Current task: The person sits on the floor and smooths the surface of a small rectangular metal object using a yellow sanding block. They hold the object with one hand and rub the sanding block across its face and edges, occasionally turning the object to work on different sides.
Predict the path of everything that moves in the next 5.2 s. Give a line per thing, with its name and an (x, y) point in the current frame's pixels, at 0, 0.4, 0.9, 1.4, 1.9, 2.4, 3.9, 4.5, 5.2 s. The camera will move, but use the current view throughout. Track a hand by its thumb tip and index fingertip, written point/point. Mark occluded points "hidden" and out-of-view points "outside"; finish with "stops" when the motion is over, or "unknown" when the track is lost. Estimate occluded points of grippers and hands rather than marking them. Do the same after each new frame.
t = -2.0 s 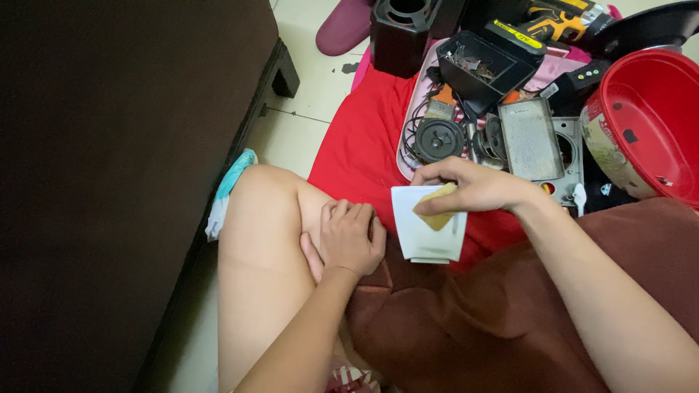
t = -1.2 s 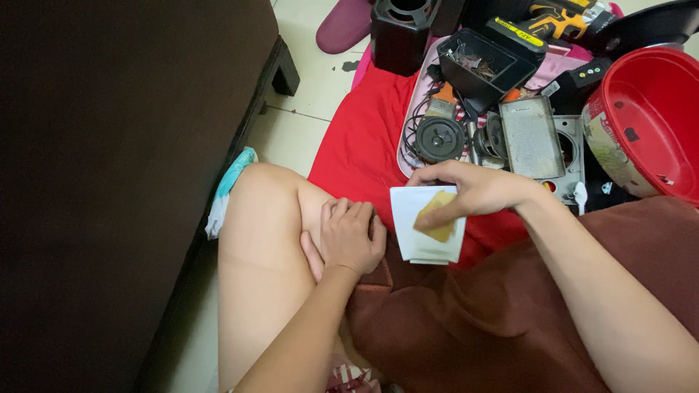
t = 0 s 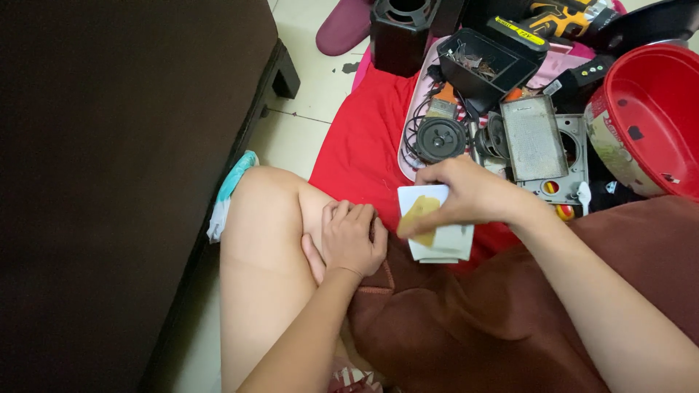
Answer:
white and brown speaker casing: (436, 224) (440, 223) (443, 225) (443, 225) (439, 227) (446, 228) (448, 240) (453, 235) (447, 215)
yellow sanding piece: (421, 221) (425, 211) (473, 188) (480, 189) (435, 229) (440, 210) (417, 241) (452, 239) (425, 192)
right hand: (412, 236)/(422, 209) (411, 221)/(426, 206) (466, 187)/(462, 187) (472, 192)/(472, 186) (425, 245)/(424, 217) (430, 216)/(432, 199) (408, 259)/(402, 214) (446, 259)/(417, 198) (416, 192)/(428, 176)

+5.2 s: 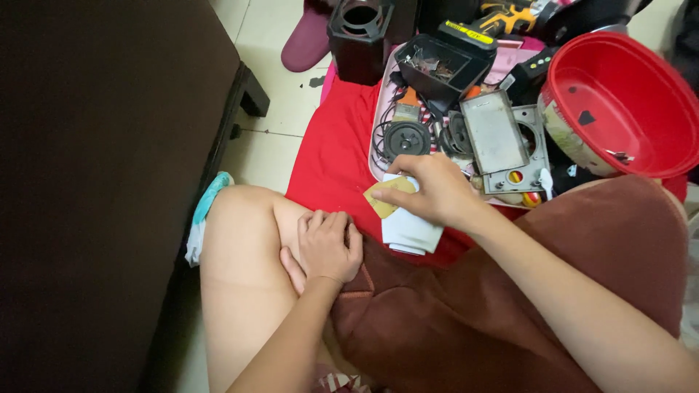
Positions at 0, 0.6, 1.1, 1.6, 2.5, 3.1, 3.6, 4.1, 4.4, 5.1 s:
white and brown speaker casing: (412, 216) (417, 217) (397, 206) (406, 198) (408, 196) (407, 197) (411, 197) (408, 197) stops
yellow sanding piece: (388, 196) (399, 182) (402, 175) (429, 212) (436, 197) (413, 220) (436, 195) (413, 223) (420, 211) (407, 220)
left hand: (353, 225)/(350, 229) (362, 219)/(356, 222) (397, 260)/(366, 193) (407, 240)/(368, 213) (406, 236)/(370, 211) (407, 237)/(371, 215) (409, 238)/(373, 213) (408, 241)/(374, 214) (407, 240)/(374, 212) (401, 238)/(371, 207)
right hand: (379, 197)/(390, 181) (392, 182)/(406, 175) (393, 169)/(409, 166) (426, 207)/(434, 175) (437, 191)/(435, 188) (406, 216)/(427, 190) (439, 189)/(434, 189) (398, 221)/(424, 195) (406, 205)/(425, 197) (389, 214)/(424, 188)

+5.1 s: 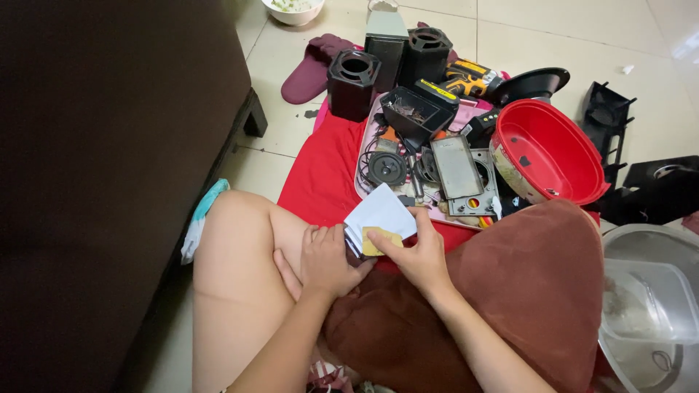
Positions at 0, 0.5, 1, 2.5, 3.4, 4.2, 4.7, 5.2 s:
yellow sanding piece: (381, 241) (384, 237) (377, 250) (394, 225) (374, 251) (384, 234) (392, 209) (431, 203)
right hand: (367, 234)/(396, 216) (371, 231)/(393, 225) (358, 243)/(391, 223) (389, 217)/(394, 224) (359, 247)/(392, 220) (370, 227)/(391, 215) (383, 206)/(399, 212) (425, 197)/(436, 200)

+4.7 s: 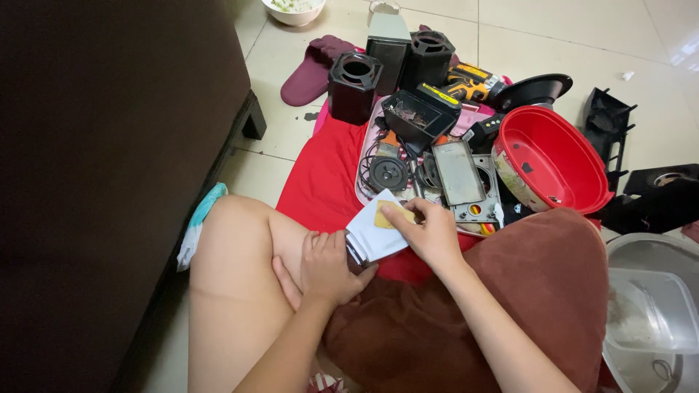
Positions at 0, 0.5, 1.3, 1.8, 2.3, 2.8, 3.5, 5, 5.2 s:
yellow sanding piece: (393, 215) (432, 209) (475, 235) (417, 201) (368, 229) (367, 212) (373, 195) (369, 204) (366, 227)
right hand: (384, 212)/(400, 218) (426, 203)/(437, 206) (475, 227)/(487, 229) (414, 197)/(418, 197) (362, 232)/(358, 198) (360, 210)/(360, 203) (370, 187)/(362, 207) (364, 206)/(365, 206) (364, 230)/(362, 202)

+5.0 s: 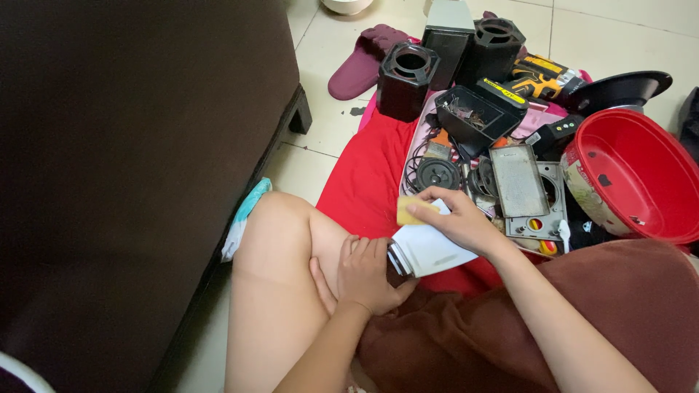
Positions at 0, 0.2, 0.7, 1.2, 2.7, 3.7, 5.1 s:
yellow sanding piece: (416, 211) (411, 235) (423, 255) (420, 204) (402, 223) (427, 202) (446, 198)
right hand: (411, 212)/(412, 212) (410, 239)/(409, 207) (421, 263)/(408, 209) (417, 200)/(409, 213) (394, 222)/(414, 212) (425, 200)/(434, 210) (446, 195)/(452, 217)

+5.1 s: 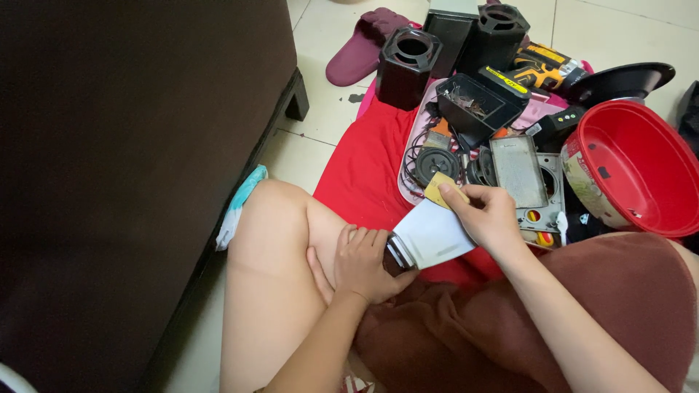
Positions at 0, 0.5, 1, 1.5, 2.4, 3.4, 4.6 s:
yellow sanding piece: (444, 191) (461, 238) (435, 270) (412, 262) (436, 219) (450, 204) (452, 198)
right hand: (444, 188)/(449, 211) (455, 238)/(466, 235) (425, 267)/(456, 237) (406, 262)/(447, 192) (433, 218)/(459, 204) (447, 203)/(481, 192) (447, 196)/(474, 192)

